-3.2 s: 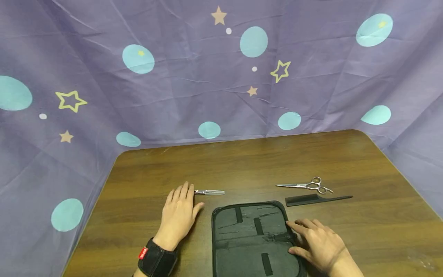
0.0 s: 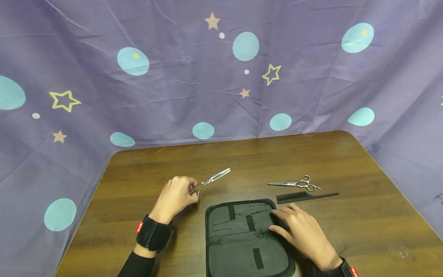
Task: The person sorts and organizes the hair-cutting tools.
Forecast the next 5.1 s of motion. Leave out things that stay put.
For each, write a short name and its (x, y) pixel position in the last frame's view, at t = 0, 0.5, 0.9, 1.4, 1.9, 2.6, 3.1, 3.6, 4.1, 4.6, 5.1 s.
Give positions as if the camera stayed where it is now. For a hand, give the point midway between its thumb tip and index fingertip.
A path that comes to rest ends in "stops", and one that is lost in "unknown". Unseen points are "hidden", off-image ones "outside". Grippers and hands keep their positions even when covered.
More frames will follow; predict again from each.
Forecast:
silver thinning shears: (208, 182) (216, 181) (223, 183) (229, 183) (236, 188) (237, 190) (239, 190) (252, 195) (262, 199) (270, 203) (277, 211)
left hand: (189, 193) (197, 194) (206, 196) (213, 197) (222, 202) (225, 204) (228, 202) (217, 215) (210, 234) (211, 233) unknown
right hand: (265, 219) (253, 205) (252, 199) (238, 188) (229, 194) (227, 197) (230, 197) (243, 202) (255, 204) (265, 206) (275, 215)

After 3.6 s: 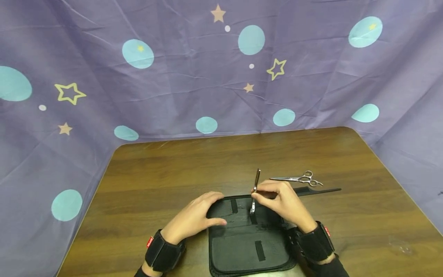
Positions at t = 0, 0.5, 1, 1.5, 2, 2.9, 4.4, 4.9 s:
silver thinning shears: (255, 189) (265, 194) (273, 198) (279, 206) (282, 214) (281, 216) (263, 214) (261, 216)
left hand: (221, 208) (214, 226) (214, 226) unknown
right hand: (247, 196) (258, 198) (268, 201) (277, 210) (280, 217) (280, 218) (262, 215) (258, 217)

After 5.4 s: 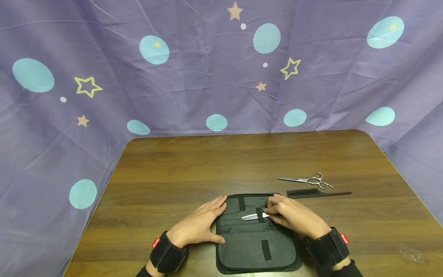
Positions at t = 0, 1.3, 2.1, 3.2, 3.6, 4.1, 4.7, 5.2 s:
silver thinning shears: (264, 215) (258, 214) (255, 216) stops
right hand: (261, 217) (265, 214) (261, 216) (264, 211) (285, 189) (300, 180) (304, 182) (305, 182)

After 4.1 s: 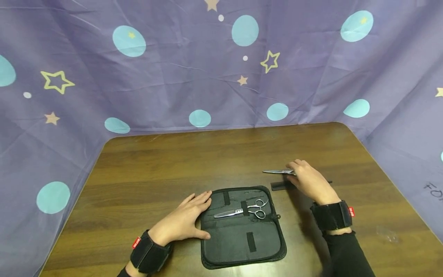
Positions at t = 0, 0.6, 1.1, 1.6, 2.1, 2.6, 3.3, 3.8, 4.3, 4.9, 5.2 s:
silver pointed hair-cutting scissors: (289, 172) (290, 172) (290, 173) (290, 174) (290, 174) (290, 175) (288, 177) (286, 177) (280, 174) (258, 172) (251, 175)
right hand: (283, 173) (287, 174) (288, 174) (289, 175) (289, 177) (289, 179) (287, 180) (285, 179) (279, 176) (262, 176) (255, 176)

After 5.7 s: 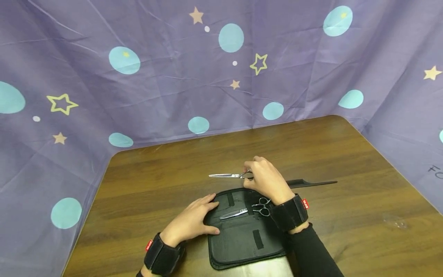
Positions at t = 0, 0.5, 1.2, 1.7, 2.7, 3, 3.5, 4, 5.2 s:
silver pointed hair-cutting scissors: (237, 176) (230, 178) (220, 185) (220, 186) (219, 182) (219, 180) (218, 181) (220, 180) (218, 175)
left hand: (213, 215) (222, 190) (227, 188) (227, 187) (224, 185) (222, 186) (223, 185) (222, 186) (218, 183)
right hand: (242, 177) (234, 180) (224, 187) (224, 188) (217, 185) (216, 183) (216, 183) (217, 184) (214, 180)

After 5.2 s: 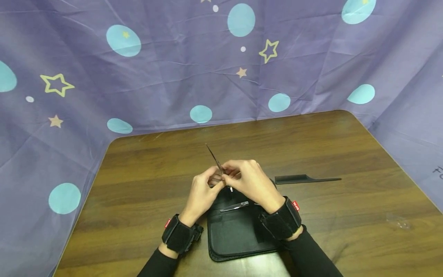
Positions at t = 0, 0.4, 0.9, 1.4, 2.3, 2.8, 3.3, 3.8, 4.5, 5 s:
silver pointed hair-cutting scissors: (221, 168) (220, 168) (219, 169) (219, 172) (209, 176) (207, 184) (203, 192) (200, 200) (203, 201) (207, 201)
left hand: (221, 177) (222, 174) (221, 176) (219, 179) (200, 187) (192, 194) (186, 202) (182, 207) (185, 205) (192, 203)
right hand: (218, 174) (227, 176) (243, 189) (265, 204) stops

